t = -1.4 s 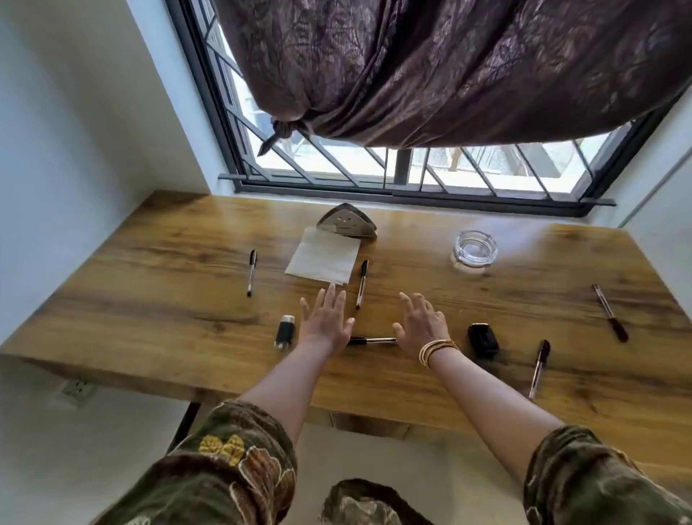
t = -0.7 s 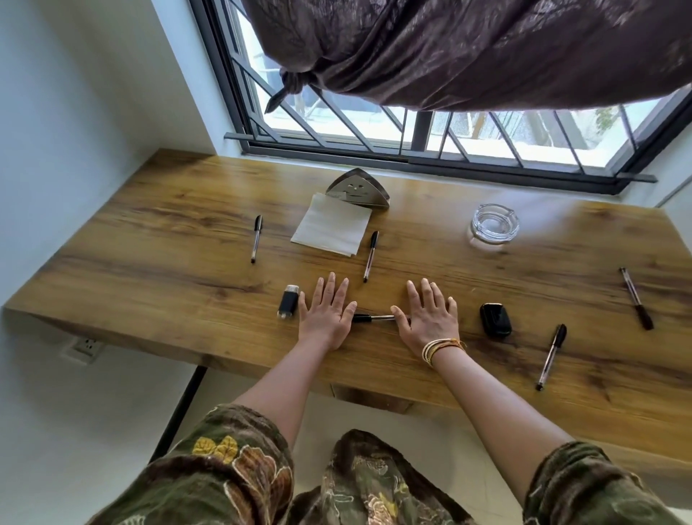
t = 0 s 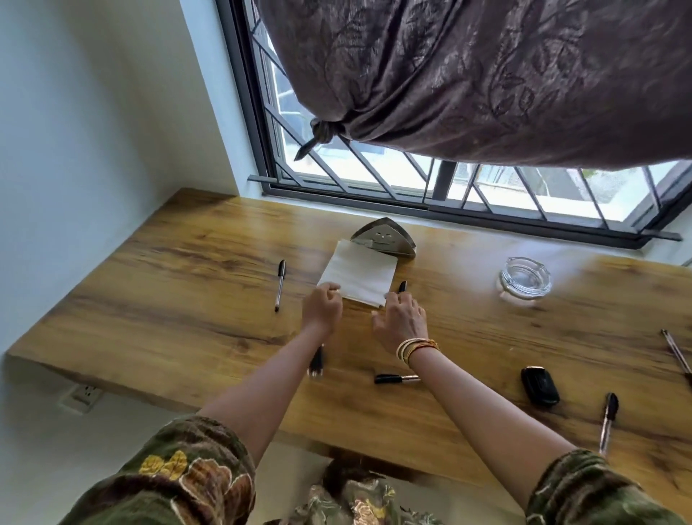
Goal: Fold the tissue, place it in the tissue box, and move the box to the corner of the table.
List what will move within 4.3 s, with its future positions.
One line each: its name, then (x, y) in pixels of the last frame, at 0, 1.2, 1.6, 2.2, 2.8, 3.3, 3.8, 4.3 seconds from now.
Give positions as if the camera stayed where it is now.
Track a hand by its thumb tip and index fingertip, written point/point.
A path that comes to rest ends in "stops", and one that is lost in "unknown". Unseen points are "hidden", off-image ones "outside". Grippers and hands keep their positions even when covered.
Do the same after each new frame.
white tissue: (358, 273) (341, 256) (352, 267) (349, 270) (340, 245) (360, 268) (365, 254) (382, 213)
left hand: (335, 293)/(338, 287) (320, 247)/(324, 253) (350, 252)/(345, 259) (340, 266)/(342, 261) (348, 253)/(357, 257) (358, 255)/(356, 254) (363, 245)/(357, 246) (364, 219)/(358, 214)
right hand: (374, 311)/(386, 300) (349, 250)/(346, 255) (369, 249)/(366, 262) (358, 273)/(368, 270) (348, 255)/(351, 268) (369, 271)/(359, 269) (371, 269)/(377, 266) (402, 224)/(403, 222)

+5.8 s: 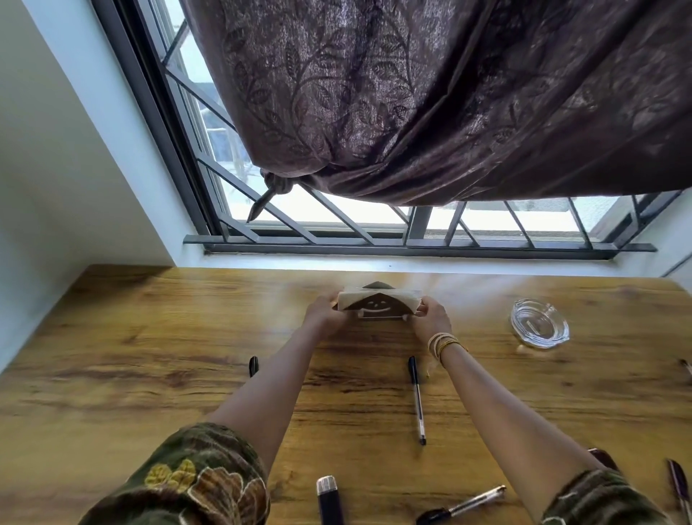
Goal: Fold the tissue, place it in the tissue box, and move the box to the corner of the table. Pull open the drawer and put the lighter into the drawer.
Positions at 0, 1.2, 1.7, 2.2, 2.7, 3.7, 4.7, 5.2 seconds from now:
white tissue: (378, 298) (184, 341) (50, 324) (56, 304) (64, 309) (58, 292) stops
metal tissue holder: (378, 305) (189, 360) (43, 334) (50, 309) (60, 315) stops
left hand: (361, 313)/(346, 293) (169, 382)/(161, 395) (30, 353)/(20, 367) (34, 328)/(24, 346) (54, 350)/(19, 347) (240, 484)/(224, 465) outside outside
right hand: (406, 317)/(413, 304) (238, 360)/(248, 343) (90, 370)/(101, 343) (106, 359)/(93, 353) (103, 373)/(96, 355) (315, 475)/(301, 444) outside outside

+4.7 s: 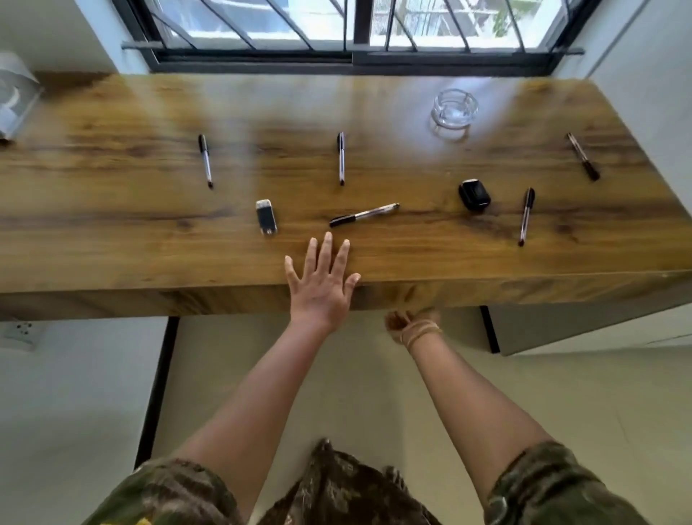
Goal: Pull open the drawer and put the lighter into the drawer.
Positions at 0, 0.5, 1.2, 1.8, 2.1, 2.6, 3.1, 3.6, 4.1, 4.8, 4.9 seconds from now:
wooden drawer: (508, 292) (505, 298) (530, 368) (545, 418) (537, 401) (535, 402) (523, 395) stops
black and silver lighter: (266, 217) (266, 217) (266, 217) (266, 217) (266, 217) (266, 217) (266, 217) (266, 217) (266, 217) (272, 235) (285, 248)
left hand: (354, 273)/(342, 241) (354, 270)/(343, 239) (371, 392)/(335, 361) (371, 494)/(344, 445) (370, 504)/(345, 452) outside outside/(350, 509) (274, 369)/(254, 323) (232, 261)/(216, 233) (226, 251)/(220, 223) (225, 252)/(219, 224)
right hand: (426, 298)/(409, 296) (462, 305)/(427, 299) (486, 435)/(445, 418) outside/(466, 515) outside/(457, 511) outside outside/(461, 519) (320, 371)/(335, 334) (259, 246)/(276, 224) (265, 245)/(284, 242) (276, 256)/(295, 253)

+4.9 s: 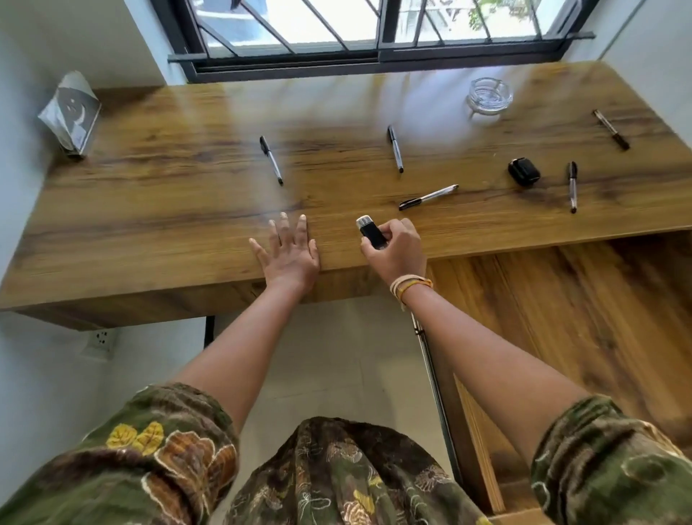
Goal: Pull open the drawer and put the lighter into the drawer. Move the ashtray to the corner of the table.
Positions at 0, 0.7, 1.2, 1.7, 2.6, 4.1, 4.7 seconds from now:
black and silver lighter: (371, 232) (462, 288) (441, 285) stops
glass ashtray: (489, 95) (489, 95) (489, 95) (489, 95) (489, 95) (451, 84) (240, 120)
left hand: (310, 241)/(298, 217) (419, 268)/(404, 231) (419, 270)/(403, 231) (430, 272)/(404, 232) (362, 191)/(372, 192) (382, 165)/(375, 127) (224, 135)/(222, 132)
right hand: (364, 239)/(379, 235) (454, 290)/(471, 292) (438, 290)/(458, 280) (464, 277)/(468, 283) (417, 188)/(418, 193) (457, 89)/(458, 91) (252, 124)/(254, 105)

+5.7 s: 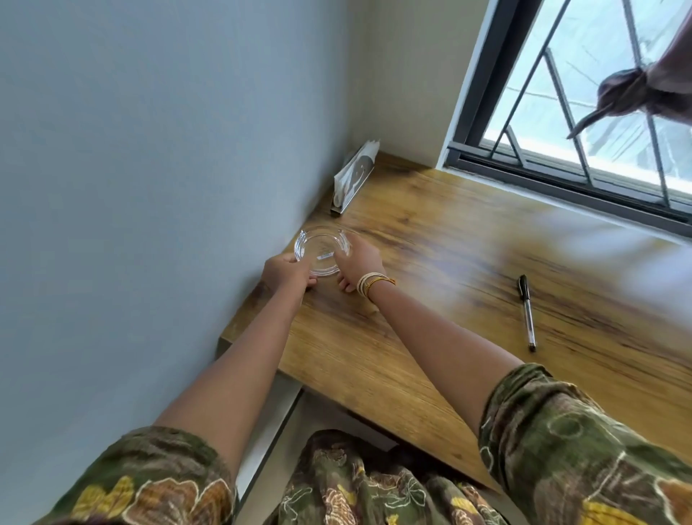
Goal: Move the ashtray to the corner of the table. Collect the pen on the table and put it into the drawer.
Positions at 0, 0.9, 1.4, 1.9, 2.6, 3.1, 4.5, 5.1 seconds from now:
black-capped pen: (527, 313) (527, 313) (516, 307) (541, 312) (604, 339) (635, 353) outside outside
black-capped pen: outside outside outside outside (684, 348) (652, 365) outside outside
left hand: (309, 257)/(309, 264) (420, 290)/(422, 282) (480, 330)/(472, 307) (551, 326)/(554, 332) (614, 343)/(616, 345) (654, 371)/(645, 370) outside outside
right hand: (339, 250)/(341, 235) (459, 293)/(455, 287) (519, 327)/(524, 329) (555, 344)/(559, 347) (680, 370)/(680, 365) (659, 376)/(658, 371) outside outside

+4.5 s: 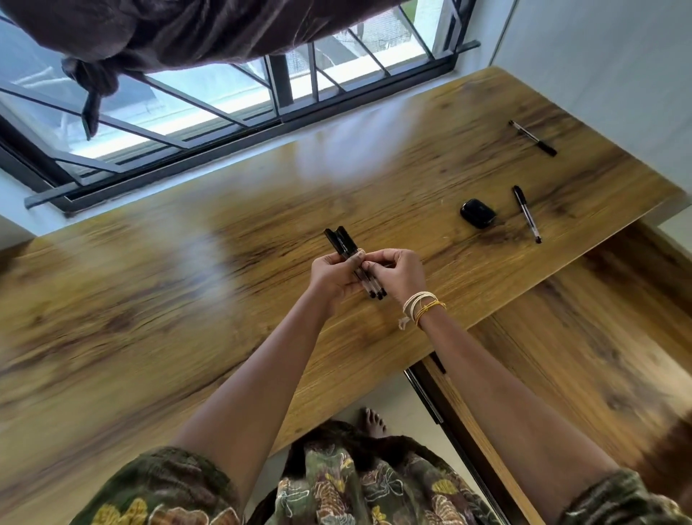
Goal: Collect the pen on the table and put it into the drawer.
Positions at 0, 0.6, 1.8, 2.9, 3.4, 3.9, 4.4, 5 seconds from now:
black-capped pen: (348, 261) (408, 246) (419, 224) (434, 181) (439, 186) (440, 189) (436, 196) (425, 204)
black-capped pen: (356, 262) (416, 248) (427, 227) (441, 182) (445, 188) (445, 190) (442, 198) (433, 206)
black-capped pen: (362, 262) (416, 250) (423, 233) (437, 192) (439, 199) (441, 198) (438, 204) (431, 211)
black-capped pen: (527, 213) (530, 203) (437, 224) (452, 178) (455, 183) (455, 185) (455, 191) (445, 201)
black-capped pen: (532, 137) (532, 137) (532, 137) (532, 137) (522, 135) (515, 151) (468, 198) (446, 203)
left hand: (365, 257)/(365, 259) (423, 242)/(420, 245) (435, 226)/(432, 227) (452, 184)/(445, 185) (452, 189)/(448, 187) (454, 190)/(449, 189) (455, 199)/(453, 195) (444, 206)/(444, 207)
right hand: (364, 263)/(364, 259) (500, 224)/(501, 215) (445, 242)/(443, 233) (496, 159)/(487, 158) (530, 155)/(531, 150) (515, 166)/(517, 165) (469, 172)/(463, 180) (442, 171)/(442, 182)

